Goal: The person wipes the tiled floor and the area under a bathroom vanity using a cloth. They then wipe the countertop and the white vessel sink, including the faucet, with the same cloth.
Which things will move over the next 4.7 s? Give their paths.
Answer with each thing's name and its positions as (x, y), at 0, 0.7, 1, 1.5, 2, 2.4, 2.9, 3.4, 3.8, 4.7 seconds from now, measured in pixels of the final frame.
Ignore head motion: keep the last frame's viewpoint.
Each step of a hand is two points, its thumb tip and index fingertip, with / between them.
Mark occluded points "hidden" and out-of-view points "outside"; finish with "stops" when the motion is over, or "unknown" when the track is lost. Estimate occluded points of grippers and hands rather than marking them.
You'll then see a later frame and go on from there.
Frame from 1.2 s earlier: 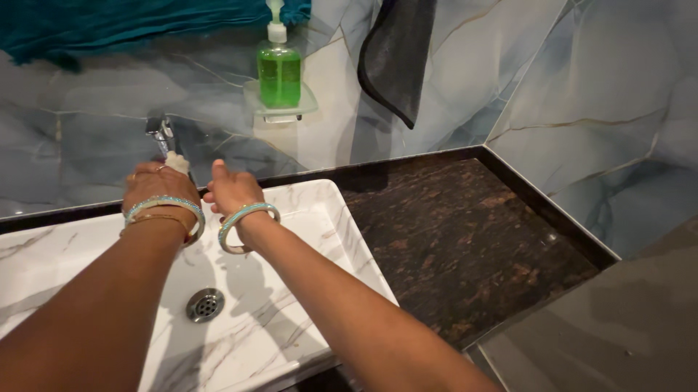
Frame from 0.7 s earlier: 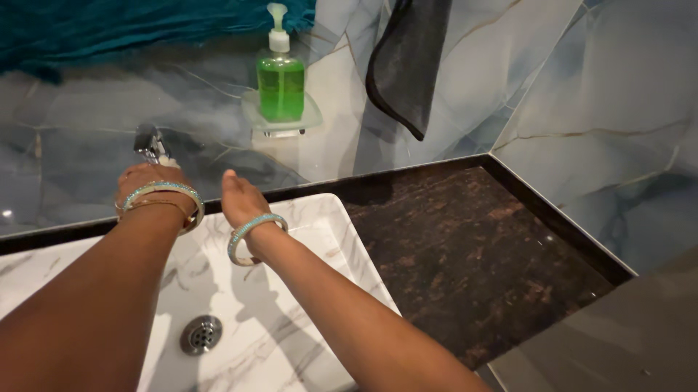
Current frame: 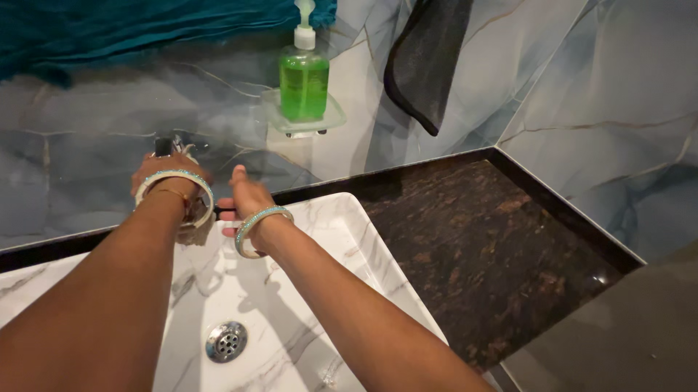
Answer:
beige cleaning cloth: (193, 218) (192, 204) (193, 183) (194, 195) (205, 200) (193, 212) (189, 238) (173, 163) (147, 125) (153, 138)
left hand: (208, 181)/(180, 173) (210, 190)/(197, 206) (208, 205)/(150, 191) (206, 182)/(179, 178) (204, 178)/(197, 191) (205, 191)/(186, 227) (195, 219)/(180, 241) (136, 152)/(128, 154) (144, 166)/(145, 163) (122, 188)/(137, 181)
right hand: (238, 167)/(229, 183) (214, 172)/(202, 201) (216, 177)/(211, 210) (234, 176)/(236, 201) (228, 184)/(212, 212) (211, 188)/(205, 213) (224, 186)/(231, 187) (188, 125)/(187, 113) (136, 149)/(142, 127) (177, 180)/(152, 146)

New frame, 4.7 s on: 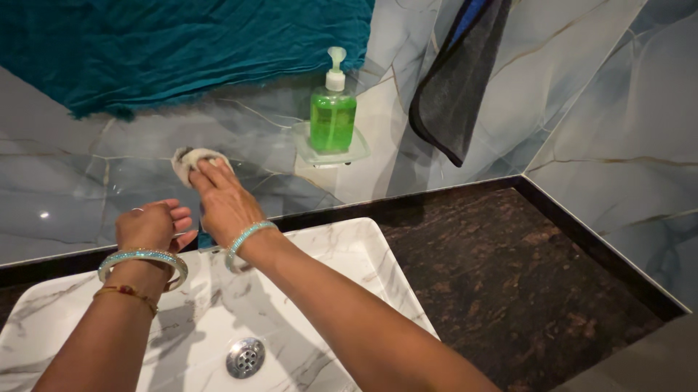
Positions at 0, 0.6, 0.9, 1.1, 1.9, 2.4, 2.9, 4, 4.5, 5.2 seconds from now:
beige cleaning cloth: (194, 164) (194, 157) (206, 164) (214, 168) (244, 184) (208, 184) (215, 220) (219, 227) (220, 226) (223, 207)
left hand: (164, 208)/(177, 201) (169, 198)/(179, 180) (160, 205)/(170, 182) (160, 210)/(169, 191) (203, 155)/(193, 156) (198, 164)/(190, 160) (200, 162)/(194, 158) (187, 159)/(172, 152) (180, 158)/(166, 152) (145, 174)/(156, 169)
right hand: (212, 202)/(193, 172) (196, 205)/(185, 162) (194, 179)/(202, 152) (192, 189)/(214, 155) (255, 170)/(253, 156) (217, 161)/(202, 168) (222, 187)/(206, 204) (223, 189)/(214, 206) (221, 189)/(207, 203) (226, 203)/(214, 208)

